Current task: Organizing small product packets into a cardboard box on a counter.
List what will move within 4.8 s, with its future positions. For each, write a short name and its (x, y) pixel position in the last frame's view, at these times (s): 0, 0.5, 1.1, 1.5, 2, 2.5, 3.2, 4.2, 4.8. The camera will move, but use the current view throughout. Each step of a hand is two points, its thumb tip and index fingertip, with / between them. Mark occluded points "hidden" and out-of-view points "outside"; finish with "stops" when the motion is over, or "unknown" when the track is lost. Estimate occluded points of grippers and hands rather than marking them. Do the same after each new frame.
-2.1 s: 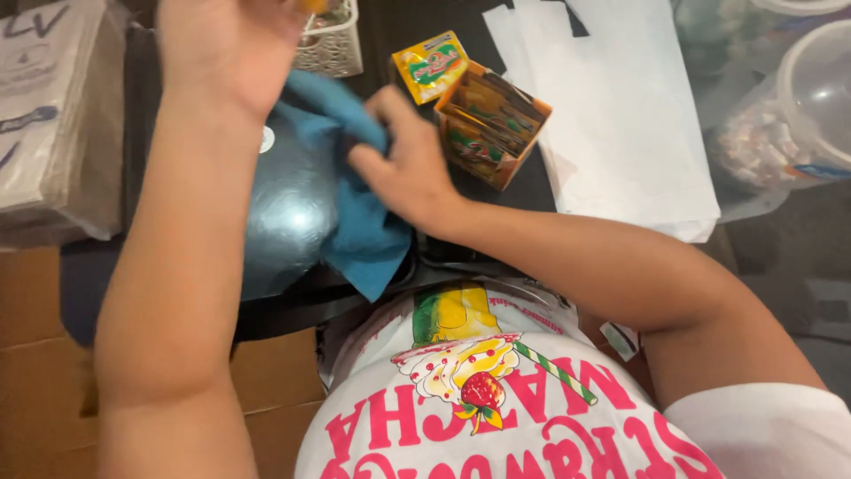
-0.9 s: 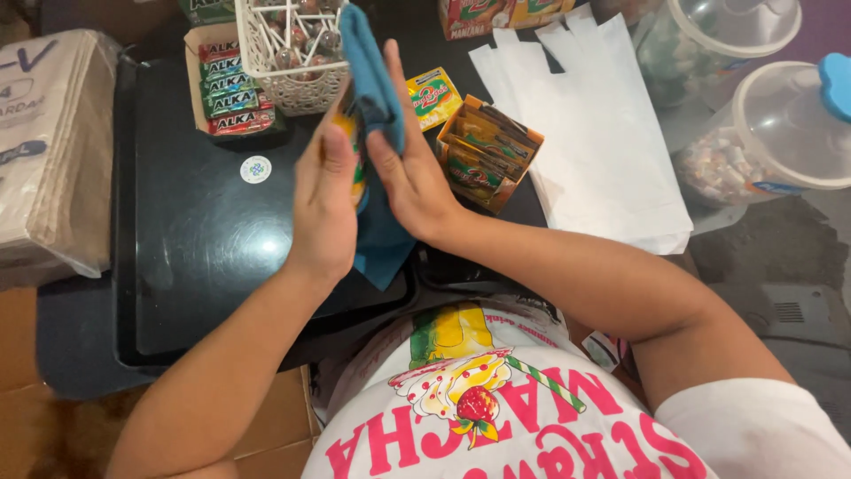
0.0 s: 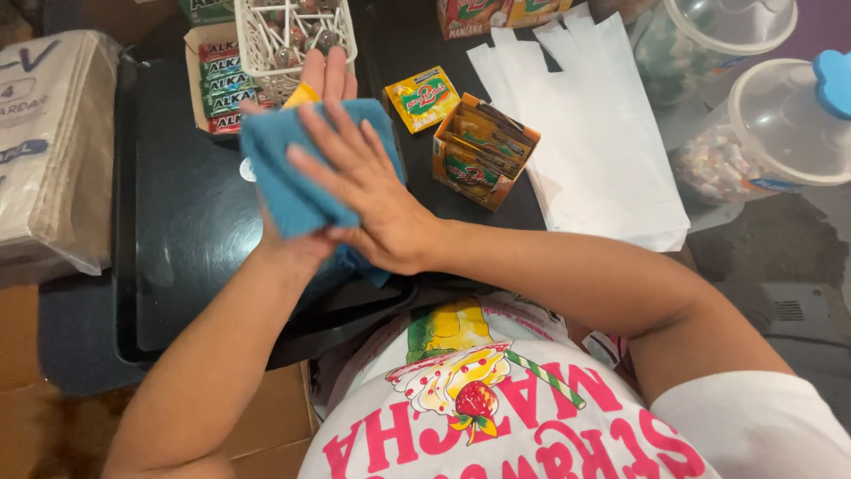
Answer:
blue cleaning cloth: (312, 170) (367, 174) (297, 161) (316, 203) (296, 210) stops
orange cardboard box of packets: (484, 152) (484, 152) (484, 152) (484, 152) (484, 152) (484, 152) (483, 149) (475, 165) (470, 163)
yellow drink mix packet: (302, 97) (299, 130) (259, 82) (211, 62) (430, 64) (482, 123) (480, 124) (472, 136) hidden
left hand: (246, 109)/(318, 51) (290, 115)/(283, 43) (220, 103)/(279, 55) (167, 56)/(201, 31) (418, 61)/(416, 44) (469, 102)/(474, 108) (479, 182)/(450, 76) (469, 156)/(457, 165) (469, 195)/(456, 147)
right hand: (330, 228)/(292, 155) (382, 130)/(354, 117) (316, 211)/(292, 140) (345, 232)/(292, 201) (536, 127)/(545, 122) (529, 147)/(523, 145) (522, 128)/(517, 117) (499, 131)/(499, 125) (480, 92)/(484, 100)

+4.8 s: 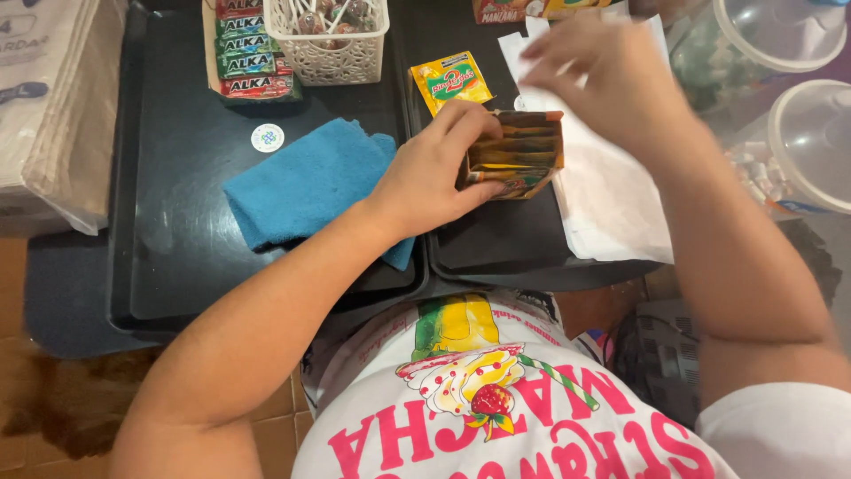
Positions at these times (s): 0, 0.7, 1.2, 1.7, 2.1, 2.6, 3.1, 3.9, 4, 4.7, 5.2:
blue cleaning cloth: (312, 186) (312, 186) (312, 186) (361, 194) (512, 129) (451, 113) (500, 132) (475, 114) (476, 104) (451, 147) (351, 122)
orange cardboard box of packets: (513, 154) (493, 104) (503, 65) stops
yellow drink mix packet: (449, 82) (446, 88) (444, 91) (243, 38) (380, 81) (392, 103) (402, 122) (435, 111) (435, 114) (436, 134) (437, 153)
left hand: (500, 188)/(494, 136) (468, 143)/(468, 79) (424, 72)/(459, 56) outside (367, 68)/(345, 25) (413, 132)/(434, 111) (385, 78)/(374, 46) (437, 138)/(459, 85) (453, 146)/(465, 88) (434, 146)/(442, 113) (441, 162)/(450, 101)

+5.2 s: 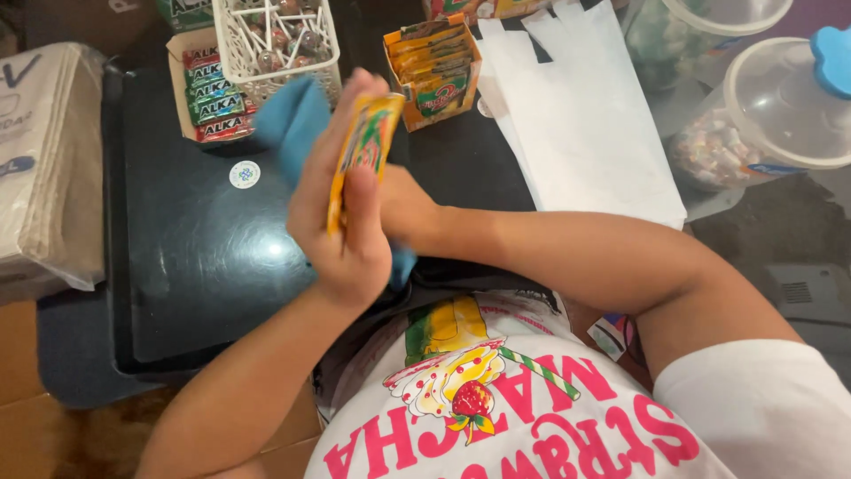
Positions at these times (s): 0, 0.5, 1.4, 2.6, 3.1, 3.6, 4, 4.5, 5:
blue cleaning cloth: (303, 140) (298, 224) stops
orange cardboard box of packets: (432, 73) (432, 73) (423, 96) (421, 94) (421, 94) (427, 95) stops
yellow drink mix packet: (364, 157) (409, 23) (414, 46) (415, 63) (414, 58) (417, 66) (426, 64) hidden hidden
left hand: (360, 165)/(362, 108) (405, 14)/(410, 5) (422, 123)/(371, 28) (427, 114)/(400, 56) (415, 112)/(410, 53) (421, 103)/(411, 56) (422, 108)/(414, 89) (426, 100)/(420, 106) (421, 93)/(414, 73)
right hand: (330, 181)/(319, 174) (424, 48)/(441, 17) (433, 28)/(442, 26) (425, 75)/(426, 76) (439, 53)/(439, 70) (445, 57)/(441, 65) (439, 44)/(443, 49) (437, 71)/(437, 71) (439, 67)/(439, 64)

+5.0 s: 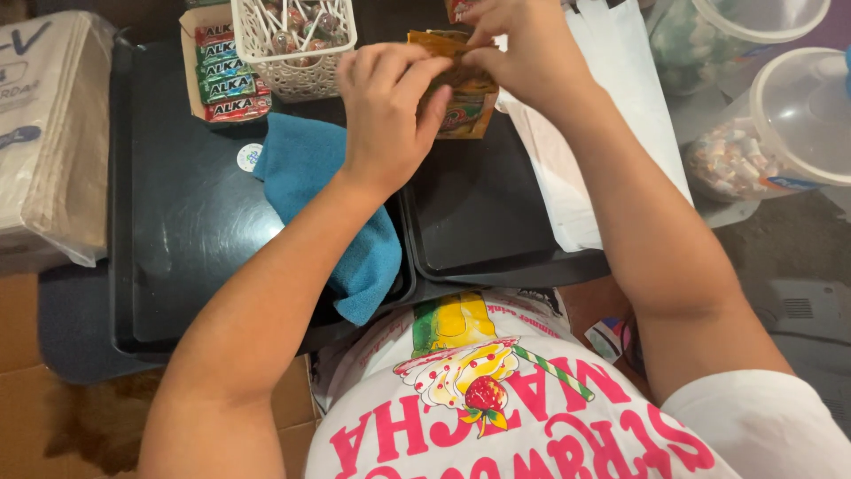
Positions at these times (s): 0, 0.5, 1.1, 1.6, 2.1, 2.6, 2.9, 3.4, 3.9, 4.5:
orange cardboard box of packets: (459, 88) (453, 95) (436, 54) (430, 53) (444, 45) (411, 33) (449, 39) (422, 38) (422, 29) outside
left hand: (450, 88)/(445, 67) (457, 120)/(437, 59) (400, 48)/(428, 46) (406, 57)/(443, 46) (421, 35)/(403, 8) (444, 61)/outside (426, 83)/(377, 10) (439, 152)/(422, 122) (450, 170)/(435, 133) (450, 185)/(435, 133)
right hand: (468, 61)/(467, 58) (471, 30)/(471, 40) (457, 36)/outside (418, 116)/(456, 21) (435, 80)/(433, 31) (430, 80)/(441, 22) (439, 93)/(445, 47) (433, 86)/(472, 79) (408, 86)/(438, 89) (391, 35)/(421, 30)

